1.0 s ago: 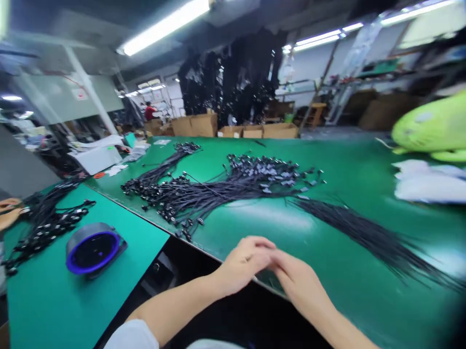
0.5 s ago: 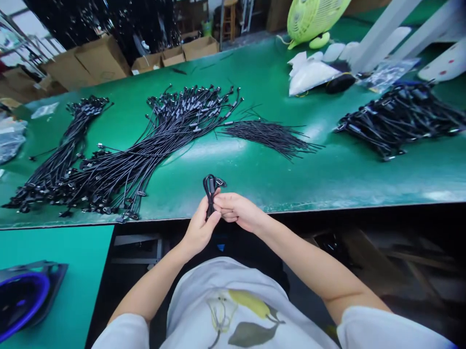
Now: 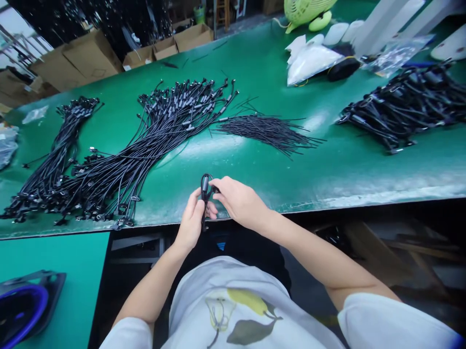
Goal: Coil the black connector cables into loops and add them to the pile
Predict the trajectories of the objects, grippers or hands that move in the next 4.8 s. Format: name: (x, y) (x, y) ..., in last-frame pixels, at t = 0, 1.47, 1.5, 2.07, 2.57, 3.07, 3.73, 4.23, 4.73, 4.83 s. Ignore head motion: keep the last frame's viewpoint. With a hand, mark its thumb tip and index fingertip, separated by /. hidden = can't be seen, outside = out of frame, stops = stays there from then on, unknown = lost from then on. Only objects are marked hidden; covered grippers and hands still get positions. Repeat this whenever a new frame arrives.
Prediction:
black connector cable: (206, 195) (251, 179) (252, 180) (434, 68) hidden hidden hidden hidden hidden hidden
black connector cable: hidden hidden hidden hidden hidden hidden (203, 34) (260, 86) (302, 125) (270, 155)
left hand: (205, 199)/(211, 190) (244, 185)/(244, 200) (245, 186)/(245, 197) (224, 202)/(229, 203) (114, 156)/(119, 157) (128, 169)/(132, 161) (137, 153)/(144, 147) (228, 188)/(232, 184) (204, 202)/(210, 206) (195, 216)/(200, 226)
right hand: (215, 190)/(211, 185) (255, 175)/(237, 177) (262, 169)/(244, 174) (409, 85)/(456, 71) (272, 158)/(265, 156) (165, 170)/(158, 161) outside unknown

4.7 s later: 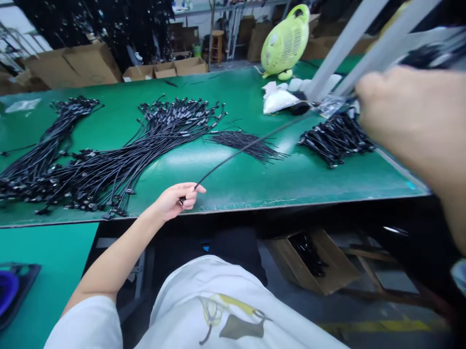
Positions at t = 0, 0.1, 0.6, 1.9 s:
black connector cable: (269, 134) (250, 154) (214, 201) (196, 192)
left hand: (199, 189)/(204, 193) (193, 196)/(196, 206) (208, 205)/(218, 211) (168, 199)/(185, 204)
right hand: (357, 101)/(344, 117) (334, 134)/(328, 142) (240, 228)/(242, 230) (241, 183)/(237, 180)

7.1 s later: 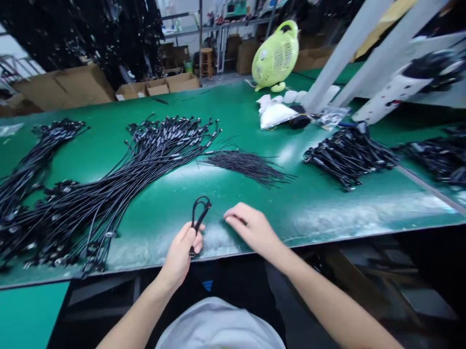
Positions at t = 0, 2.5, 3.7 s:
black connector cable: (198, 217) (176, 244) (204, 248)
left hand: (195, 223)/(202, 227) (173, 251)/(189, 261) (196, 235)/(193, 214)

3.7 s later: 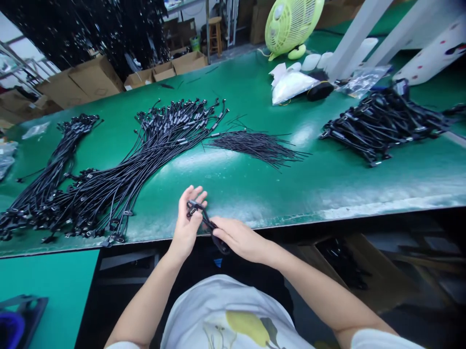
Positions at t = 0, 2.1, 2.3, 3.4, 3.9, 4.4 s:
black connector cable: hidden hidden hidden (144, 175) (125, 201) (182, 171)
left hand: (199, 210)/(197, 193) (91, 181)/(90, 170) (82, 165)/(89, 165) (77, 265)/(88, 273) (136, 246)/(155, 244) (141, 226)/(148, 227)

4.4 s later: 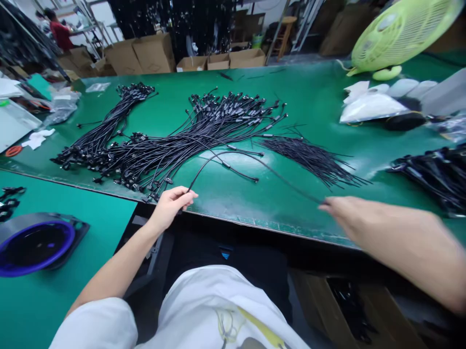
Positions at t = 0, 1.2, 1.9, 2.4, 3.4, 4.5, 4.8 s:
black connector cable: (246, 154) (237, 210) (237, 212) (250, 228) (243, 228) (246, 219) (270, 215)
left hand: (192, 192)/(195, 195) (239, 227)/(242, 231) (242, 223)/(242, 221) (254, 245)/(256, 254) (253, 245)/(255, 245) (244, 218)/(256, 237) (253, 239)/(249, 245)

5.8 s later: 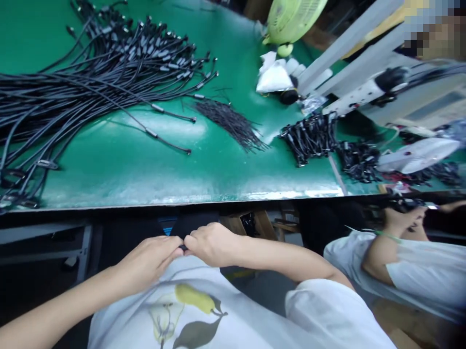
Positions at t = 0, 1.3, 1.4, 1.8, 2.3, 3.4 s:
black connector cable: (183, 245) (139, 162) (138, 162) (139, 158) (174, 171) (143, 189)
left hand: (180, 250)/(177, 261) (131, 172)/(136, 175) (130, 172)/(135, 174) (133, 167)/(138, 172) (172, 181)/(180, 177) (126, 194)/(156, 177)
right hand: (180, 259)/(190, 251) (241, 109)/(235, 109) (233, 120)/(230, 120) (226, 122)/(222, 124) (181, 188)/(178, 190) (150, 198)/(149, 206)

